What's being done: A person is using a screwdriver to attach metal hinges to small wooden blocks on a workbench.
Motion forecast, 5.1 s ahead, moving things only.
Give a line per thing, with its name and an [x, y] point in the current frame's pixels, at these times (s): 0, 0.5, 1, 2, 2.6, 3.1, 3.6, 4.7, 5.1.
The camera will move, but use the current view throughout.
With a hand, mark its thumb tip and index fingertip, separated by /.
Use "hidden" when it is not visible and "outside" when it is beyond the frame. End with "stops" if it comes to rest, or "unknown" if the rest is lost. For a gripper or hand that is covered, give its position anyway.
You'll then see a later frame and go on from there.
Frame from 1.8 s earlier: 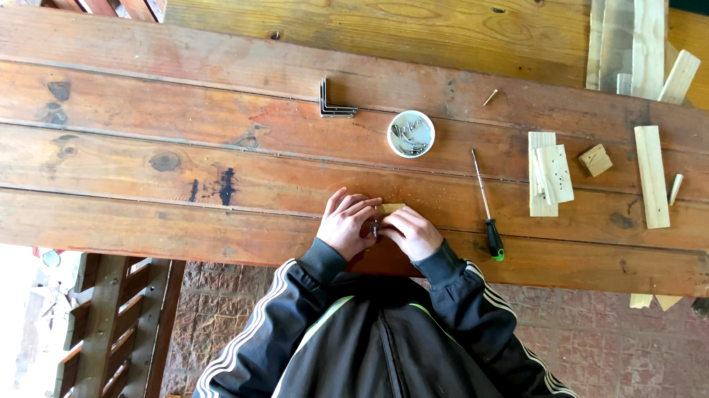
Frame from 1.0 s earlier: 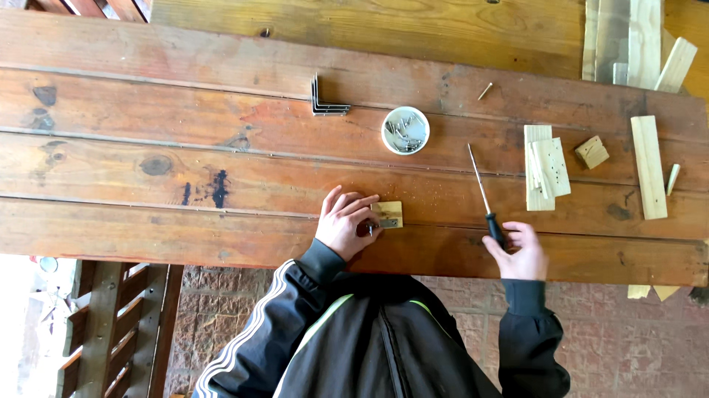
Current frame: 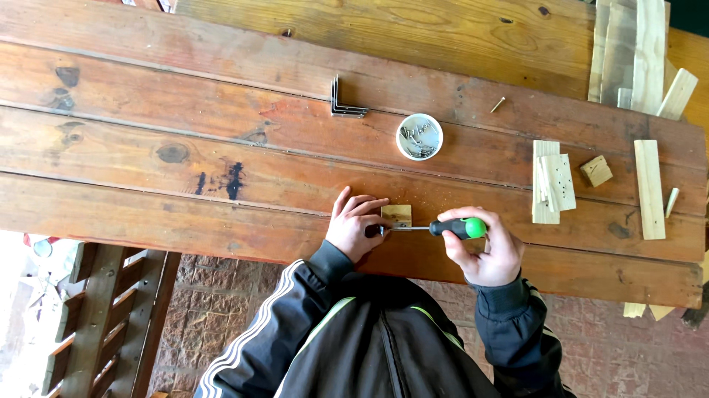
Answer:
screwdriver with black and green handle: [436, 228] [417, 233] [417, 242] [431, 225] [425, 229] [417, 240] [436, 244] [438, 216] [441, 207]
right hand: [446, 231]/[458, 216] [403, 238]/[418, 222] [392, 256]/[395, 236] [427, 253]/[423, 235] [423, 261]/[412, 244] [413, 262]/[412, 241] [418, 264]/[434, 250] [420, 244]/[437, 216] [419, 255]/[425, 231]

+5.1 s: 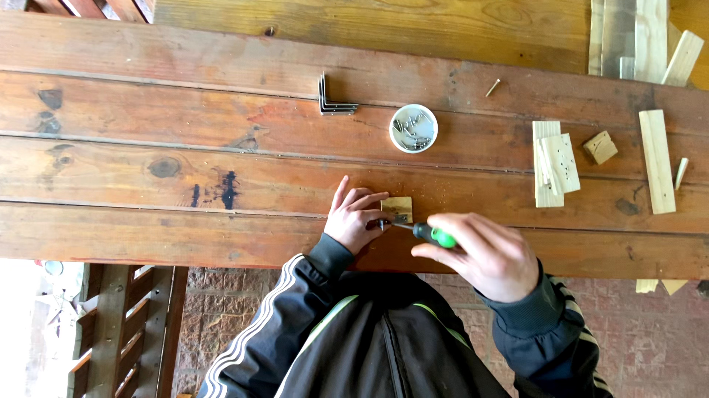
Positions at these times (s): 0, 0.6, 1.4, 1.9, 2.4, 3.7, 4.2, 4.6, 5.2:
screwdriver with black and green handle: [422, 230] [492, 216] [457, 210] [458, 201] stops
small square wooden block: [398, 209] [396, 211] [396, 212] [418, 219] [412, 221] [376, 218] [346, 233] [352, 229] [362, 221]
metal L-shaped bracket: [391, 219] [391, 220] [390, 222] [406, 227] [405, 212] [377, 191] [361, 207] [368, 213] [373, 210]
short wooden board with drilled holes: [563, 163] [563, 163] [563, 163] [563, 163] [563, 163] [563, 163] [389, 214] [384, 218] [383, 219]
left hand: [390, 227]/[389, 218] [387, 224]/[389, 217] [387, 230]/[391, 202] [404, 235]/[411, 201] [411, 232]/[413, 201] [368, 203]/[373, 195] [348, 214]/[347, 207] [357, 207]/[354, 208] [352, 232]/[363, 194]
right hand: [418, 256]/[421, 232] [506, 224]/[522, 207] [466, 229]/[472, 221] [442, 220]/[445, 204] [421, 223]/[416, 218] [554, 190]/[611, 156] [404, 230]/[399, 200] [388, 226]/[385, 208] [383, 231]/[387, 207]

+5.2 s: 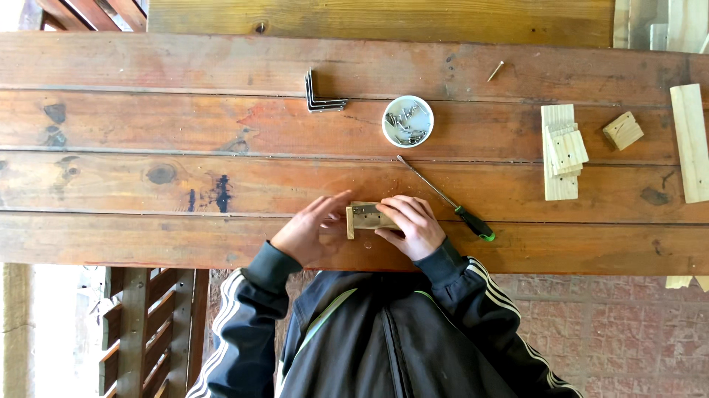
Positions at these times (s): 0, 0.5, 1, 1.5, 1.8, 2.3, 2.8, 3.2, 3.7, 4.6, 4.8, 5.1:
left hand: [340, 234]/[350, 194] [347, 239]/[356, 200] [349, 243]/[355, 202] [352, 237]/[356, 201] [358, 233]/[358, 202] [358, 233]/[359, 204] [358, 234]/[359, 203] [361, 232]/[358, 204] [355, 234]/[358, 202] stops
right hand: [375, 230]/[377, 206] [377, 229]/[378, 207] [377, 227]/[381, 206] [379, 227]/[381, 208] [378, 227]/[380, 209] [379, 227]/[380, 208] [383, 225]/[383, 203] [418, 133]/[420, 125] [410, 129]/[411, 125] [412, 199]/[423, 218] [404, 197]/[413, 212] [395, 206]/[402, 206]

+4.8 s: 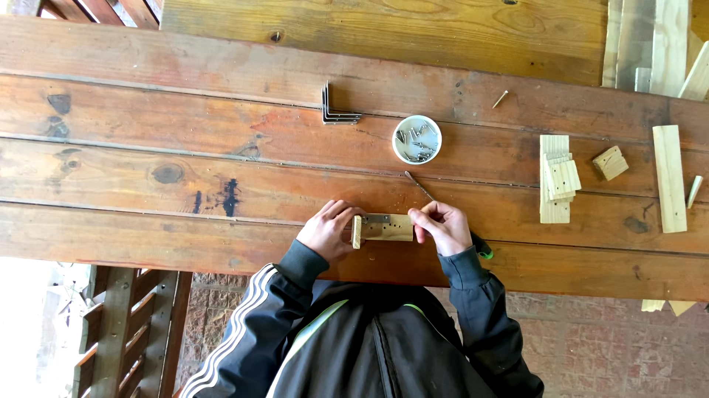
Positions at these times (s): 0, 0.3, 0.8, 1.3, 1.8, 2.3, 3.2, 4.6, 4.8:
screwdriver with black and green handle: [451, 218] [451, 218] [451, 218] [451, 218] [451, 218] [451, 218] [451, 218] [413, 249] [411, 245]
small metal screw: hidden [400, 216] [390, 212] [383, 213] [380, 214] [384, 214] [386, 215] [376, 221] [376, 221]
right hand: [411, 211]/[419, 226] [401, 218]/[408, 219] [396, 211]/[391, 207] [390, 218]/[379, 207] [379, 219]/[380, 214] [381, 226]/[378, 209] [384, 218]/[387, 214] [469, 237]/[481, 221] [466, 233]/[477, 216]

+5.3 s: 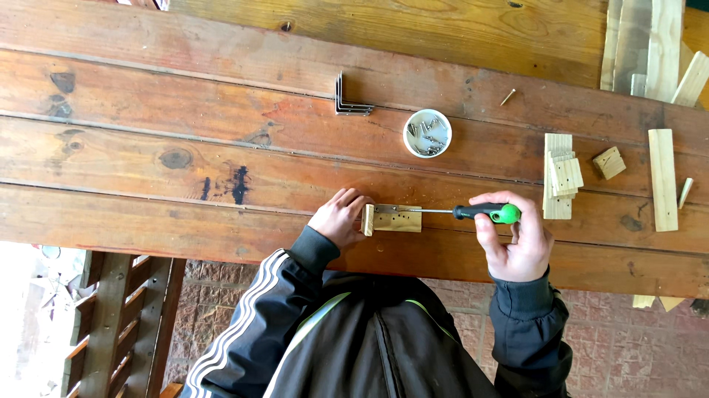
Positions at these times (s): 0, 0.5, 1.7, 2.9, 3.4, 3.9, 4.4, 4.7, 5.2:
screwdriver with black and green handle: [458, 211] [449, 211] [433, 208] [445, 214] [455, 215] [464, 206] [449, 199] stops
right hand: [479, 214]/[491, 198] [460, 213]/[473, 193] [448, 219]/[445, 194] [459, 228]/[461, 199] [459, 227]/[472, 204] [497, 229]/[507, 215] [443, 153]/[448, 144] [431, 142]/[435, 137] [407, 192]/[407, 189]

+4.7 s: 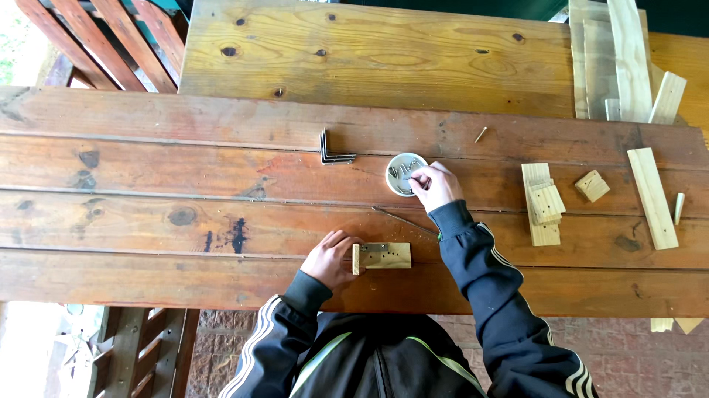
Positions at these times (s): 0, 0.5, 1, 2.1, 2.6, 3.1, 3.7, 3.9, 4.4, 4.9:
screwdriver with black and green handle: [421, 228] [421, 228] [421, 228] [421, 228] [421, 228] [421, 228] [421, 228] [421, 228] [436, 229] [438, 233]
small metal screw: hidden [379, 231] [372, 244] stops
right hand: [409, 180]/[413, 175] [387, 229]/[386, 226] [376, 248]/[376, 241] [369, 247]/[367, 245] [370, 248]/[366, 242] [369, 248]/[365, 240] [369, 244]/[368, 241] [374, 247]/[375, 239] [460, 256]/[468, 235] [474, 249]/[492, 225]

